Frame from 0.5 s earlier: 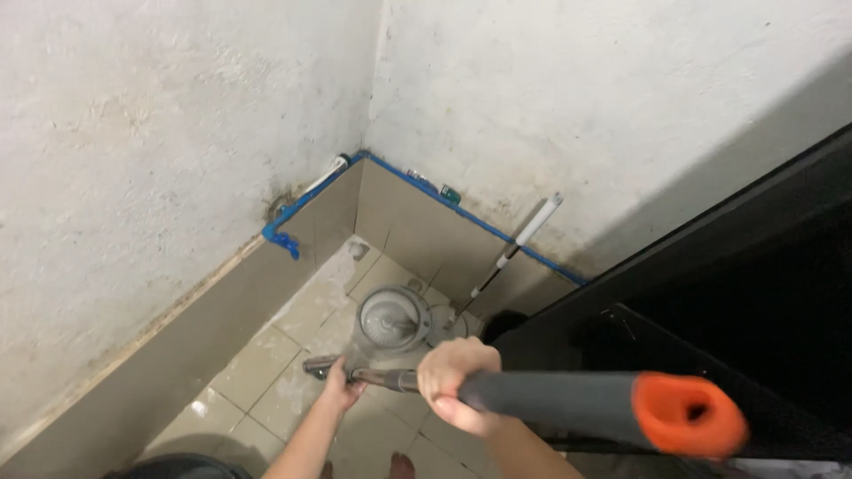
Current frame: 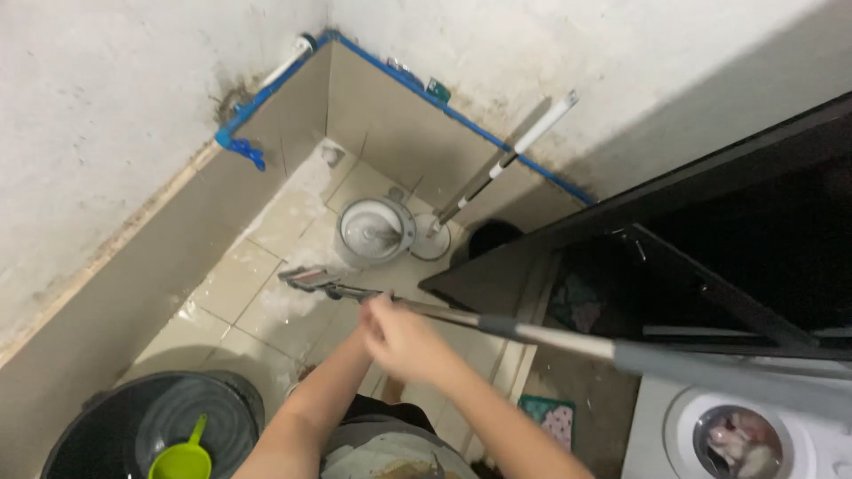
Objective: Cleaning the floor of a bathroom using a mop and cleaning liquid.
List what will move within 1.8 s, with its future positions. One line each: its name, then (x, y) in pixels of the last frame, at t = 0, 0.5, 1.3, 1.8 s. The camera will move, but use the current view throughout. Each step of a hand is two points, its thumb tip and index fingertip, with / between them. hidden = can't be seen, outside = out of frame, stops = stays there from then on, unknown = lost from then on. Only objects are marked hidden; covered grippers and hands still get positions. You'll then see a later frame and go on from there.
flat mop with grey and orange handle: (413, 307) (372, 352) (380, 356) (382, 365)
left hand: (393, 285)/(400, 289) (376, 338)/(379, 345) (378, 332)/(376, 334) (393, 356)/(389, 359)
right hand: (369, 335)/(369, 315) (378, 381)/(389, 386) (430, 425)/(433, 423) (385, 395)/(394, 399)

